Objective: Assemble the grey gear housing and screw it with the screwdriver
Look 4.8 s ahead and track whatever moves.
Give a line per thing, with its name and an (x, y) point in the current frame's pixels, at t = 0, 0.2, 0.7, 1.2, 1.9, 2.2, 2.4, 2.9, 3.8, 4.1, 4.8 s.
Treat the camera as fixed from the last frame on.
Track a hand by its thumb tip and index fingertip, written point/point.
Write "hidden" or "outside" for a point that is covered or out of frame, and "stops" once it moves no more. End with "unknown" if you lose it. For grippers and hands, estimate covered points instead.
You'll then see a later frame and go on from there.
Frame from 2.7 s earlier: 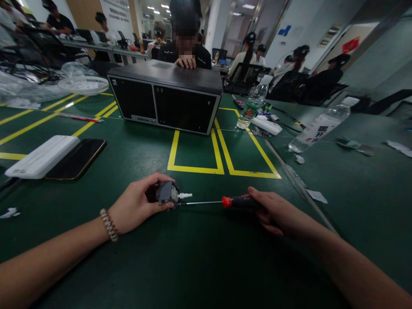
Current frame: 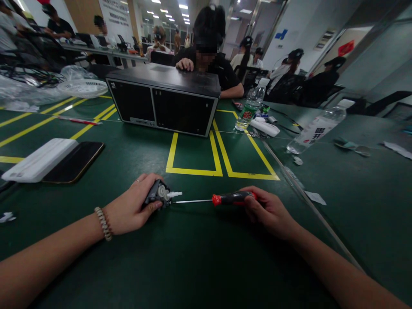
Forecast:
right hand: (244, 198)/(237, 195) (244, 204)/(238, 188) (243, 201)/(237, 187) (243, 200)/(238, 191) (242, 197)/(236, 186) (242, 196)/(235, 190) (242, 201)/(236, 184) (241, 200)/(237, 187) (242, 201)/(237, 193) (241, 202)/(238, 186) (242, 198)/(235, 192)

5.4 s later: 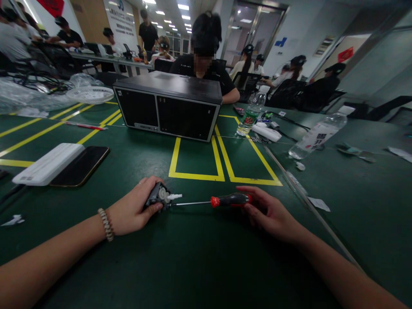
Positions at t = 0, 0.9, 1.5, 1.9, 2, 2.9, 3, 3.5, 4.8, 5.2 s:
right hand: (243, 205)/(237, 191) (244, 206)/(240, 192) (243, 207)/(239, 195) (243, 208)/(239, 194) (244, 205)/(239, 199) (244, 204)/(240, 200) (244, 205)/(239, 196) (243, 208)/(239, 194) (243, 204)/(238, 194) (244, 200)/(239, 201)

